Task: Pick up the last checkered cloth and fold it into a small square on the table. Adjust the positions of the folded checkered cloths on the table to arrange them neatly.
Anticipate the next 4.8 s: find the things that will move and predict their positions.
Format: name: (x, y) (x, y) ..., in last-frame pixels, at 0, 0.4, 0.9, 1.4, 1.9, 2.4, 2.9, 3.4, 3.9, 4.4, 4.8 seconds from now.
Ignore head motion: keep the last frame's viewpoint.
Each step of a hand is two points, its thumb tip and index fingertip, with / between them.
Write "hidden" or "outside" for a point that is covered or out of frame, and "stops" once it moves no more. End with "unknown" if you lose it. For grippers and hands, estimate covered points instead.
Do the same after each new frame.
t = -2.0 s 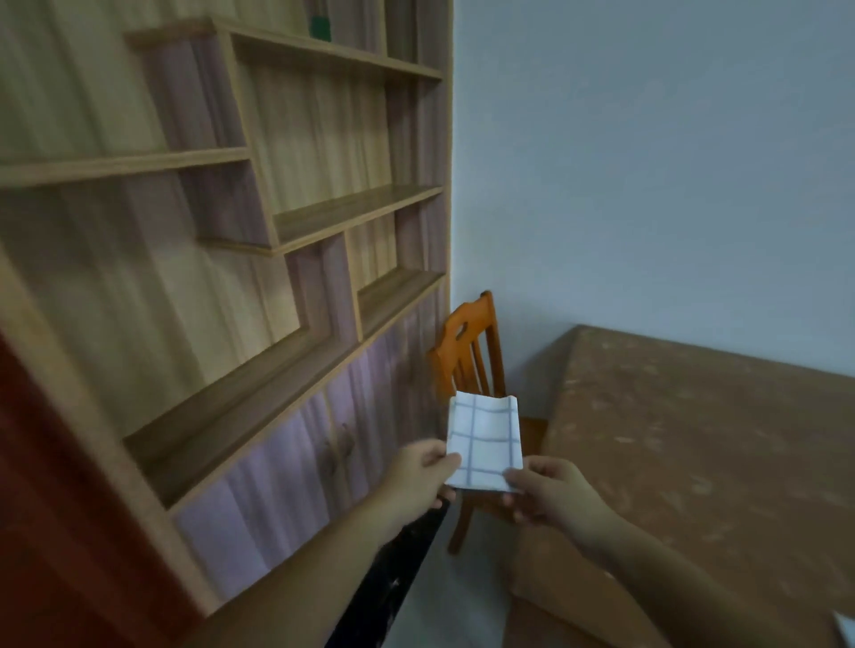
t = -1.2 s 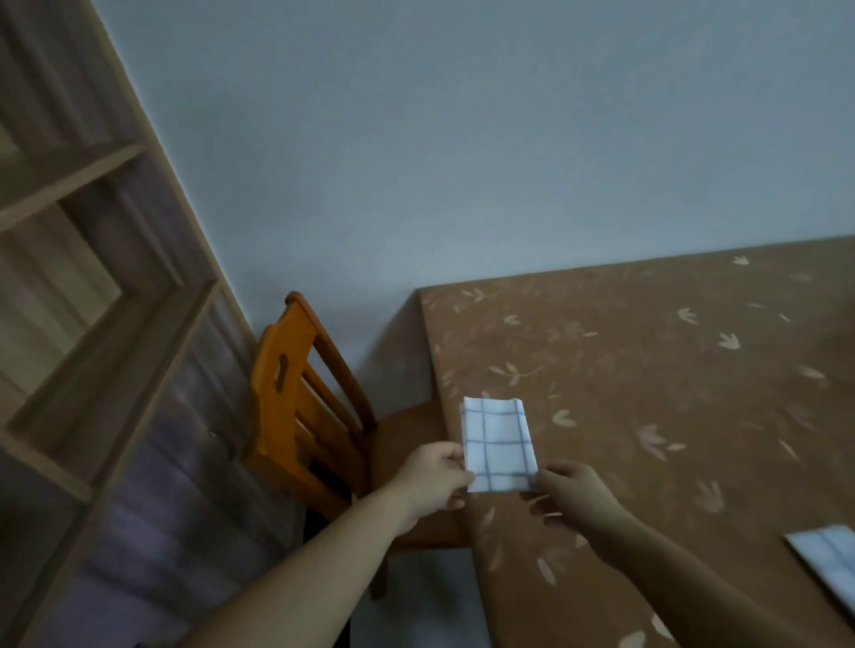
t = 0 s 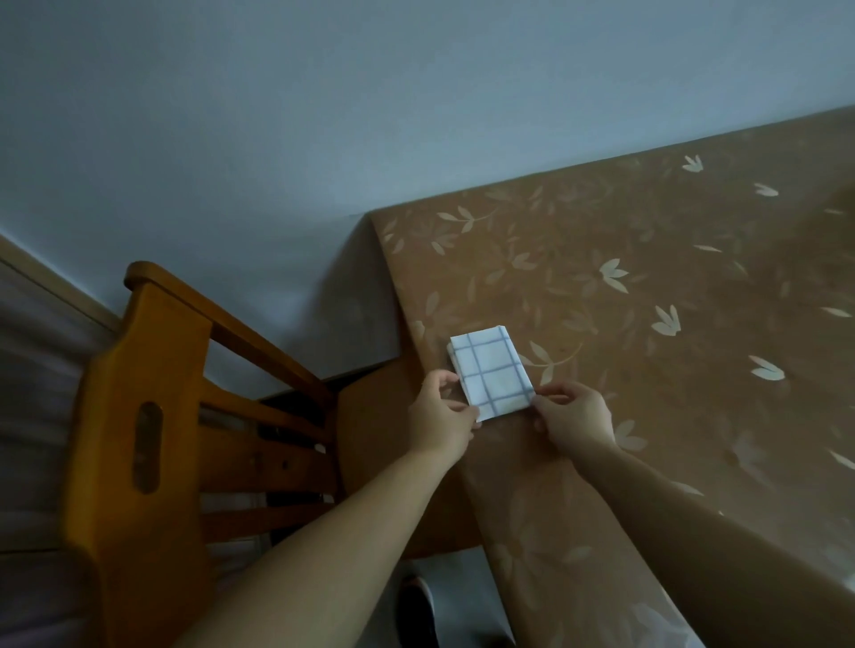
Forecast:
folded white checkered cloth: (490, 373) (491, 372) (495, 376) (492, 375) (472, 378) stops
left hand: (472, 408)/(461, 379) (474, 404)/(464, 377) (471, 416)/(463, 408) (478, 418)/(467, 414) (456, 423)/(449, 419) (458, 425)/(452, 419) (507, 465)/(479, 428) outside outside outside outside
right hand: (538, 396)/(534, 395) (536, 394)/(531, 398) (567, 392)/(560, 401) (536, 396)/(529, 398) (520, 396)/(514, 394) (519, 399)/(513, 396) (607, 414)/(596, 395) outside outside outside outside

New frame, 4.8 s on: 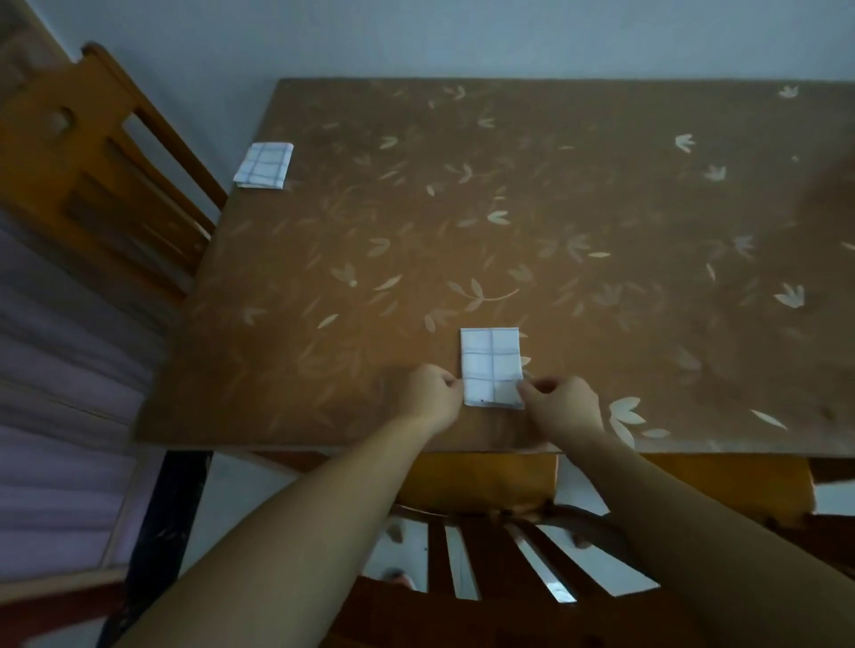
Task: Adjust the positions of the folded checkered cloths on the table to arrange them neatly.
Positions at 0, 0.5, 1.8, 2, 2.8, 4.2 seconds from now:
folded white checkered cloth: (492, 367) (477, 374) (471, 401) stops
left hand: (461, 379)/(463, 400) (458, 395)/(447, 396) (452, 419)/(434, 438) (449, 366)/(442, 366) outside outside
right hand: (522, 379)/(523, 392) (506, 391)/(504, 394) (497, 412)/(509, 436) (529, 363)/(541, 383) outside outside

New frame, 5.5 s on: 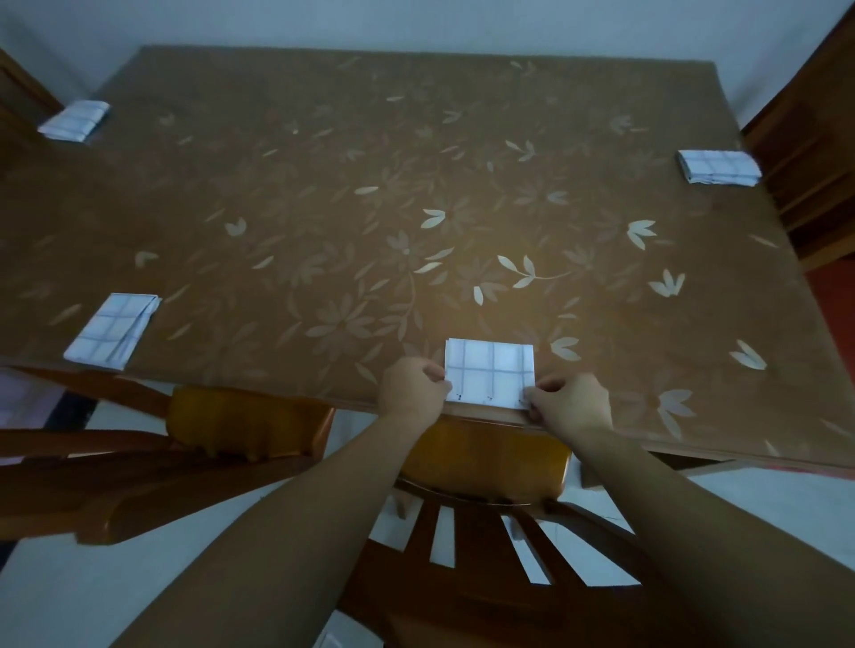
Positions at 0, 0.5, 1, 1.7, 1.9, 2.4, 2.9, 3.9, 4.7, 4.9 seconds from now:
folded white checkered cloth: (489, 373) (507, 383) (499, 383) stops
left hand: (446, 380)/(442, 371) (462, 388)/(460, 381) (455, 388)/(452, 378) (451, 391)/(450, 382) (453, 387)/(451, 378) (484, 369)/(479, 350) (631, 406)/(614, 354) unknown
right hand: (531, 391)/(527, 405) (549, 402)/(546, 410) (541, 400)/(540, 407) (539, 404)/(538, 411) (539, 403)/(537, 409) (575, 386)/(571, 406) outside unknown

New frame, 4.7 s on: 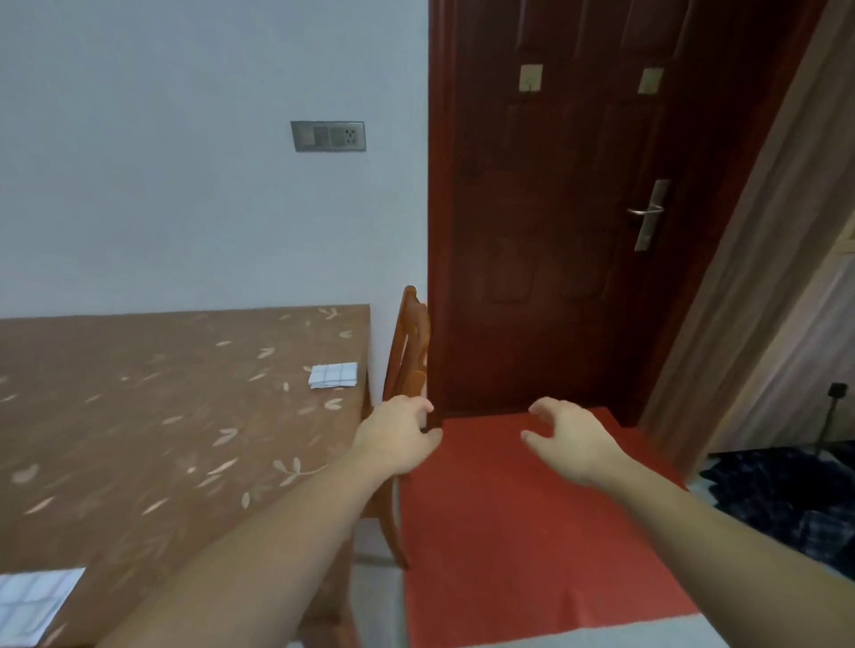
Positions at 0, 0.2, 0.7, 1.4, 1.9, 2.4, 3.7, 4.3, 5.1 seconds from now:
left hand: (442, 428)/(435, 407) (460, 385)/(447, 371) (425, 321)/(410, 313) (370, 310)/(354, 313) (336, 350)/(324, 361) (354, 371)/(340, 376) (332, 371)/(316, 387) (351, 380)/(343, 382) (350, 382)/(343, 381)
right hand: (521, 433)/(530, 411) (536, 376)/(536, 360) (474, 303)/(463, 292) (393, 272)/(384, 272) (345, 318)/(339, 320) (329, 353)/(322, 359) (334, 351)/(334, 351) (352, 354)/(353, 352) (351, 358)/(355, 357)

